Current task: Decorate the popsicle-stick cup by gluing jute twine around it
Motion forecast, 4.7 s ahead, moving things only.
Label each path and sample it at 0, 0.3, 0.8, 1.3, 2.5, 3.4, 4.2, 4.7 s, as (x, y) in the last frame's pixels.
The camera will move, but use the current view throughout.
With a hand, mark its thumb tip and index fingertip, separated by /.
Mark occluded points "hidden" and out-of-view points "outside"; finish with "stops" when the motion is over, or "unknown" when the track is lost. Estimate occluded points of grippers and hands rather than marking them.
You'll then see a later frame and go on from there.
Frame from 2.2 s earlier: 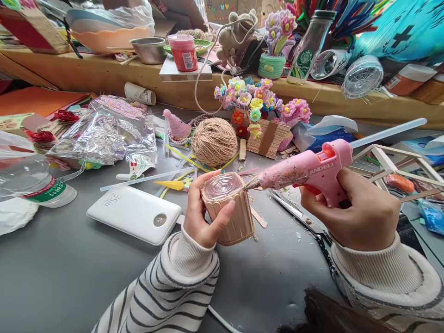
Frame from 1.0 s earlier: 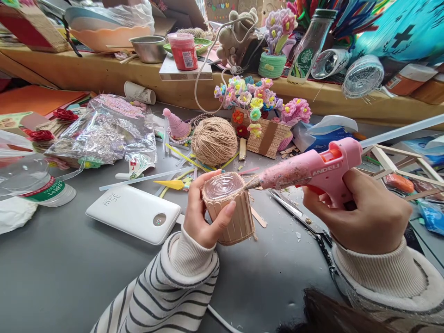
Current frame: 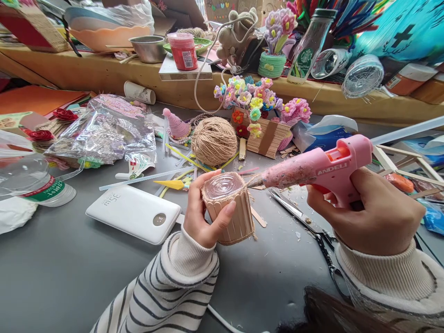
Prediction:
popsicle-stick cup with twine trim: (228, 209) (229, 209) (229, 210) (230, 209) (230, 210) (236, 219) stops
pink hot glue gun: (325, 166) (325, 167) (333, 171) (337, 170) (325, 153) (296, 165) stops
left hand: (230, 207)/(215, 173) (231, 207)/(216, 173) (232, 210)/(216, 174) (233, 210)/(215, 174) (236, 203)/(216, 174) (235, 206)/(221, 179) (234, 212)/(228, 181) (235, 213)/(227, 179)
right hand: (319, 182)/(338, 200) (315, 184)/(336, 199) (321, 184)/(331, 190) (324, 180)/(342, 198) (315, 166)/(345, 182) (272, 198)/(261, 180) (260, 205)/(254, 199) (260, 205)/(255, 201)

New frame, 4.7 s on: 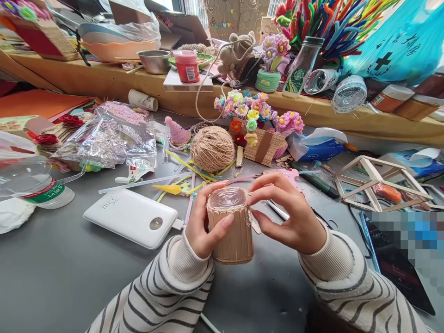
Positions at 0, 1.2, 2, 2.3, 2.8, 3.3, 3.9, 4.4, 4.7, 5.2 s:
left hand: (230, 219)/(223, 186) (230, 218)/(224, 186) (230, 218)/(224, 185) (230, 220)/(224, 185) (231, 221)/(223, 187) (233, 220)/(223, 186) (231, 223)/(215, 185) stops

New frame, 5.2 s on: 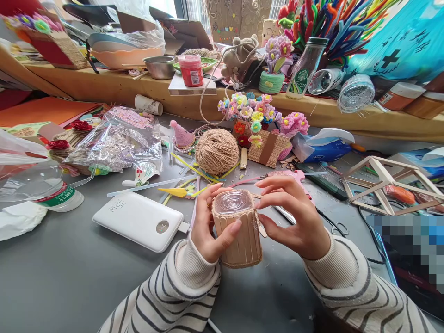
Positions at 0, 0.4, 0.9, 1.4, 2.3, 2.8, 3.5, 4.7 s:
popsicle-stick cup with twine trim: (237, 228) (237, 229) (237, 229) (237, 229) (237, 228) (237, 229) (240, 237) (241, 226)
left hand: (238, 224)/(221, 187) (236, 225)/(221, 187) (235, 223)/(220, 186) (236, 223)/(221, 186) (240, 221)/(221, 187) (239, 223)/(221, 187) (257, 260)/(226, 216) (250, 243)/(227, 197)
right hand: (258, 213)/(256, 211) (258, 214)/(256, 211) (258, 213)/(256, 211) (258, 214)/(256, 212) (258, 213)/(256, 211) (259, 215)/(257, 210) (267, 253)/(241, 200) (263, 211)/(257, 206)

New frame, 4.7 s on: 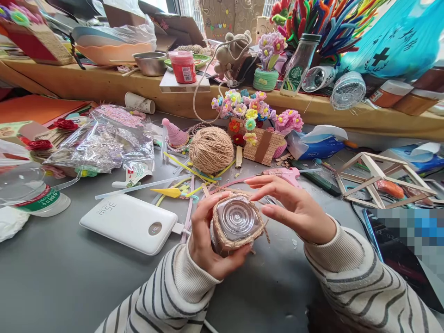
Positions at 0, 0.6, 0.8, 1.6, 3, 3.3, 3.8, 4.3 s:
popsicle-stick cup with twine trim: (236, 225) (236, 224) (237, 223) (236, 222) (236, 225) (236, 226) (226, 224) (226, 225)
left hand: (245, 242)/(221, 196) (244, 240)/(223, 195) (243, 240)/(222, 196) (243, 240)/(219, 194) (243, 241)/(220, 197) (234, 234)/(214, 192) (220, 210)/(201, 183) (223, 207)/(206, 184)
right hand: (258, 210)/(252, 204) (256, 202)/(258, 207) (258, 197)/(260, 206) (261, 194)/(263, 202) (244, 233)/(243, 236) (277, 196)/(279, 202) (334, 168)/(321, 170) (388, 194)/(376, 193)

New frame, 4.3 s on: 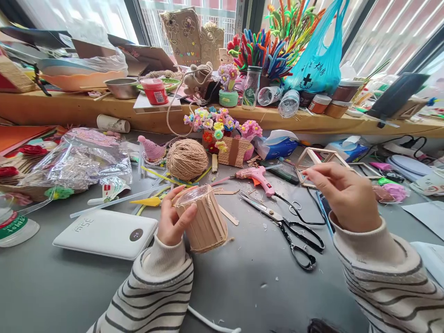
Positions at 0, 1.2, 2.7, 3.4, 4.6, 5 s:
small metal scissors: (291, 205) (291, 205) (240, 207) (238, 211) (238, 204) (243, 197)
left hand: (195, 202)/(183, 189) (194, 205)/(179, 190) (199, 216)/(185, 194) (203, 216)/(192, 189) (214, 231)/(222, 205) (212, 227)/(224, 205)
right hand: (307, 172)/(304, 174) (304, 207)/(307, 211) (233, 215)/(249, 205) (226, 216)/(237, 214) (226, 213)/(228, 209) (231, 210)/(233, 206)

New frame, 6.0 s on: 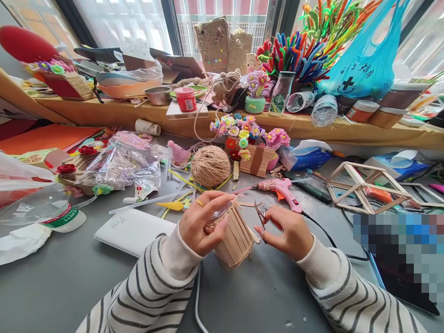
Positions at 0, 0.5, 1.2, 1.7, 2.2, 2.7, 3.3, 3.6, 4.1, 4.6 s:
small metal scissors: (262, 218) (256, 226) stops
left hand: (223, 217)/(234, 198) (224, 234)/(236, 214) (227, 249)/(238, 227) (228, 250)/(240, 227) (227, 247)/(240, 228) (228, 244)/(241, 226) (228, 244)/(242, 228) stops
right hand: (257, 225)/(266, 227) (253, 230)/(261, 232) (255, 232)/(264, 235) (257, 232)/(268, 240) (255, 232)/(266, 237) (256, 233)/(266, 237) (256, 230)/(265, 236) (259, 230)/(268, 239) (259, 231)/(269, 241) (258, 234)/(267, 236)

